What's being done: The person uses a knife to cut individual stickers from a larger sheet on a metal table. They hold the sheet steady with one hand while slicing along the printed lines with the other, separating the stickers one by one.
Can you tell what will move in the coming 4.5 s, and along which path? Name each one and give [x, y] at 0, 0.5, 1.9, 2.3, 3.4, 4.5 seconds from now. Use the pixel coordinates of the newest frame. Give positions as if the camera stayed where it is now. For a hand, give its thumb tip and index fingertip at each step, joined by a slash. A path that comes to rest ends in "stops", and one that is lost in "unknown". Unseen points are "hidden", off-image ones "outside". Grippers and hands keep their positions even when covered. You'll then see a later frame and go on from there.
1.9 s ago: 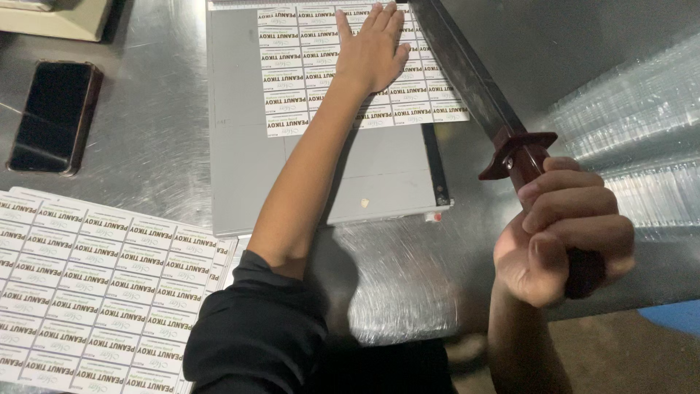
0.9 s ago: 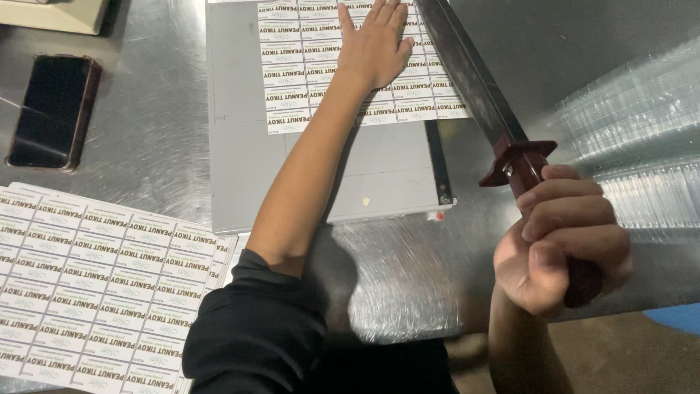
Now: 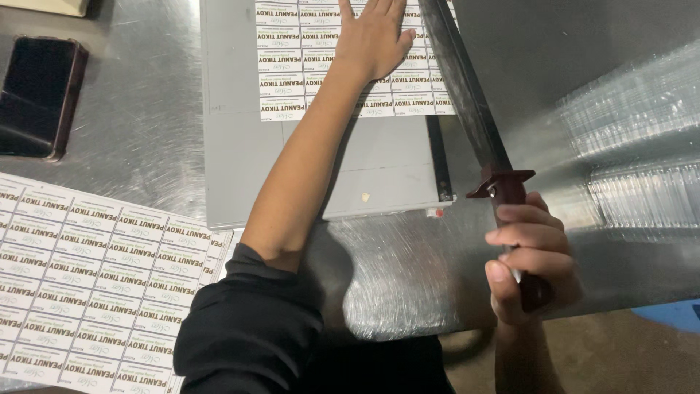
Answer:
paper cutter blade arm with red handle: [501, 184] [492, 192] [479, 202] [477, 202] [546, 104] [519, 156]
Peanut Tikoy sticker sheet: [357, 53] [358, 54] [361, 56] [363, 55] [394, 61] [394, 59]
left hand: [411, 31]/outside [411, 29]/outside [412, 31]/outside [407, 30]/outside [410, 48]/[387, 5] [407, 41]/outside
right hand: [498, 257]/[510, 257] [487, 256]/[491, 258] [470, 262]/[475, 267] [468, 259]/[474, 265] [580, 151]/[599, 136] [531, 214]/[540, 204]

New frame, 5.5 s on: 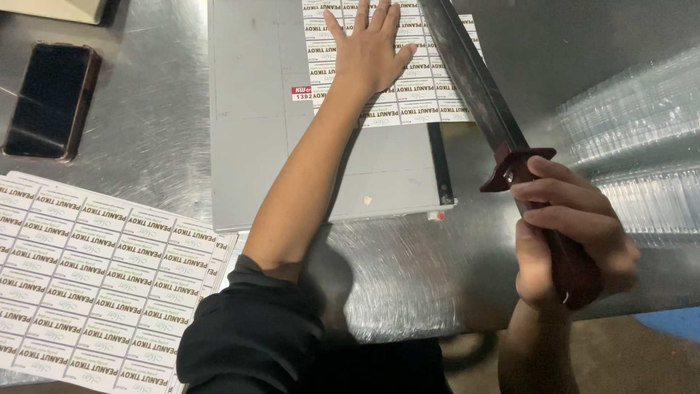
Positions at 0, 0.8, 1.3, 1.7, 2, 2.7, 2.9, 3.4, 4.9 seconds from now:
paper cutter blade arm with red handle: [518, 167] [499, 188] [491, 196] [485, 200] [481, 204] [478, 205] [484, 204] [568, 84] [522, 159]
Peanut Tikoy sticker sheet: [398, 62] [399, 63] [400, 62] [400, 62] [400, 63] [401, 62] [405, 63] [416, 70] [432, 61]
left hand: [411, 44]/[391, 2] [412, 44]/outside [412, 44]/[392, 1] [413, 43]/[394, 3] [414, 43]/[394, 3] [416, 43]/outside [403, 44]/[385, 2] [395, 50]/[375, 7] [410, 38]/outside
right hand: [533, 214]/[540, 207] [505, 244]/[509, 238] [490, 249]/[493, 249] [484, 249]/[487, 250] [478, 250]/[483, 253] [472, 251]/[480, 256] [486, 250]/[490, 251] [618, 126]/[613, 118] [530, 210]/[546, 207]

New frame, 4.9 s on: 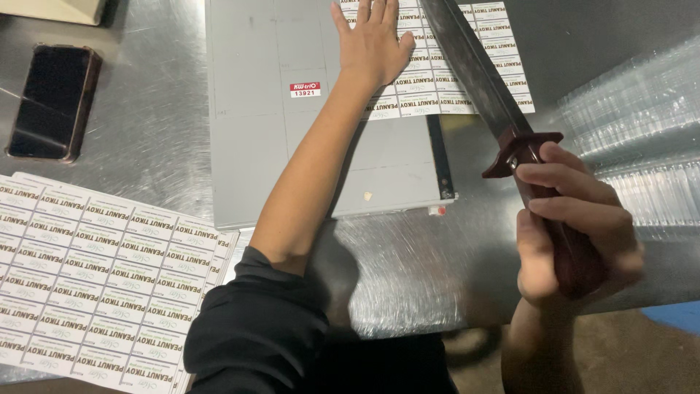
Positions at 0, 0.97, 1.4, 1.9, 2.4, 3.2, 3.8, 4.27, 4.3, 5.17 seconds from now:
paper cutter blade arm with red handle: [522, 152] [507, 175] [499, 185] [490, 193] [482, 198] [481, 201] [578, 69] [532, 136] [530, 139] [525, 149]
Peanut Tikoy sticker sheet: [431, 57] [434, 56] [435, 56] [435, 56] [433, 56] [434, 57] [449, 72] [469, 59] [468, 60] [477, 57]
left hand: [408, 35]/outside [408, 32]/outside [409, 30]/outside [409, 31]/outside [408, 31]/outside [410, 35]/outside [389, 58]/[383, 22] [407, 37]/outside [408, 37]/outside [414, 31]/outside
right hand: [531, 203]/[547, 200] [509, 233]/[520, 227] [499, 236]/[507, 237] [486, 242]/[494, 245] [475, 244]/[484, 249] [481, 248]/[487, 246] [639, 99]/[641, 98] [551, 188]/[568, 179] [547, 191]/[566, 181] [537, 201]/[551, 195]

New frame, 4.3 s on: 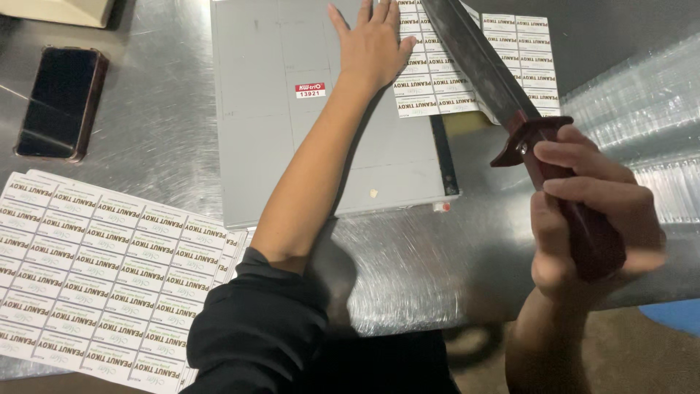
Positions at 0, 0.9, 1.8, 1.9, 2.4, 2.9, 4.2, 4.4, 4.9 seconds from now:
paper cutter blade arm with red handle: [532, 138] [526, 148] [506, 177] [505, 178] [499, 184] [487, 189] [531, 124] [567, 43] [572, 52]
Peanut Tikoy sticker sheet: [470, 60] [479, 58] [480, 59] [480, 59] [478, 58] [476, 58] [460, 60] [460, 60] [398, 92]
right hand: [548, 189]/[567, 179] [538, 199]/[552, 193] [510, 230]/[520, 225] [508, 230]/[519, 226] [499, 235]/[508, 232] [483, 236]/[493, 235] [572, 160]/[566, 154] [637, 60]/[632, 55] [634, 58]/[633, 53]

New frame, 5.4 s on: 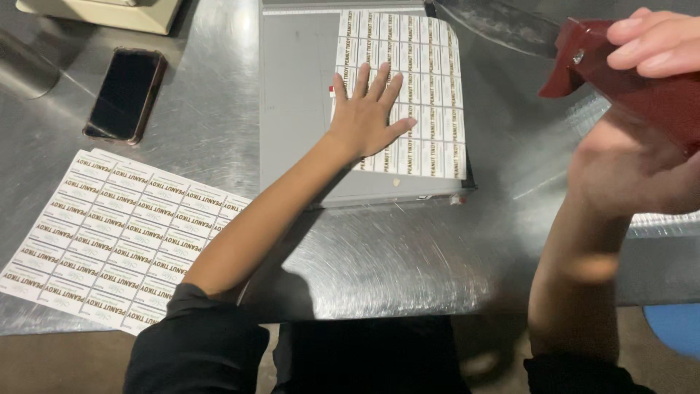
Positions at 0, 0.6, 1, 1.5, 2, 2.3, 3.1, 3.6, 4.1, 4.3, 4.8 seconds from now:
paper cutter blade arm with red handle: [576, 55] [578, 61] [572, 73] [545, 116] [522, 150] [520, 155] [507, 177] [493, 188] [530, 165] [576, 125] [582, 119]
Peanut Tikoy sticker sheet: [399, 94] [403, 72] [406, 73] [407, 73] [409, 74] [408, 74] [408, 76] [405, 75] [407, 75] [400, 79] [396, 80]
left hand: [412, 121]/[395, 72] [433, 59]/[409, 15] [435, 54]/[409, 9] [435, 52]/[410, 7] [433, 47]/[413, 6] [433, 47]/[415, 6] [434, 45]/[416, 10] [435, 45]/[417, 6] [440, 50]/[415, 6] [438, 50]/[414, 5] [432, 49]/[406, 8]
right hand: outside/[639, 79] [643, 115]/[631, 126] [628, 131]/[617, 144] [573, 182]/[571, 195] [522, 224]/[531, 226] [512, 227]/[527, 236] [497, 247]/[503, 257] [485, 254]/[489, 260] [537, 232]/[546, 237] [617, 225]/[659, 168] [471, 172]/[500, 107]

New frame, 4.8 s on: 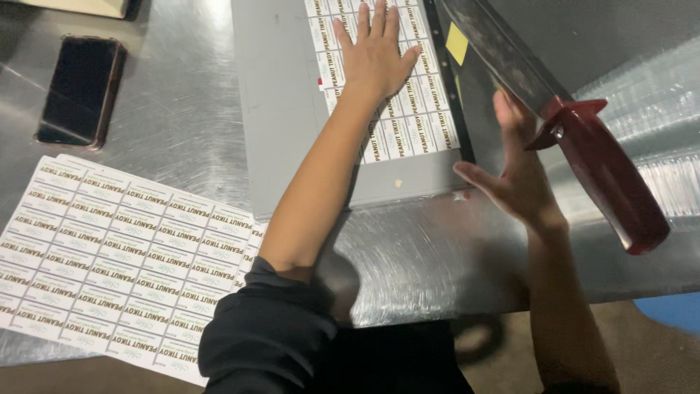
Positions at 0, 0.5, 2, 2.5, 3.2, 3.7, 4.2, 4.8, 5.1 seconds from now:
paper cutter blade arm with red handle: [565, 120] [565, 120] [572, 84] [574, 85] [542, 136] [520, 162] [506, 176] [494, 189] [491, 192]
Peanut Tikoy sticker sheet: [381, 79] [383, 78] [404, 74] [404, 73] [406, 72] [406, 74] stops
small bunch of cut stickers with yellow backing: [470, 106] [470, 95] [481, 84] stops
left hand: [417, 48]/[389, 6] [418, 48]/[391, 6] [422, 40]/[405, 0] [422, 38]/outside stops
right hand: [461, 173]/[488, 108] [463, 105]/[463, 79] [682, 140]/[644, 170] [684, 137]/[645, 172] [593, 216]/[588, 235] [550, 245]/[545, 251] [518, 260]/[519, 268] [487, 260]/[497, 276] [480, 261]/[494, 279]

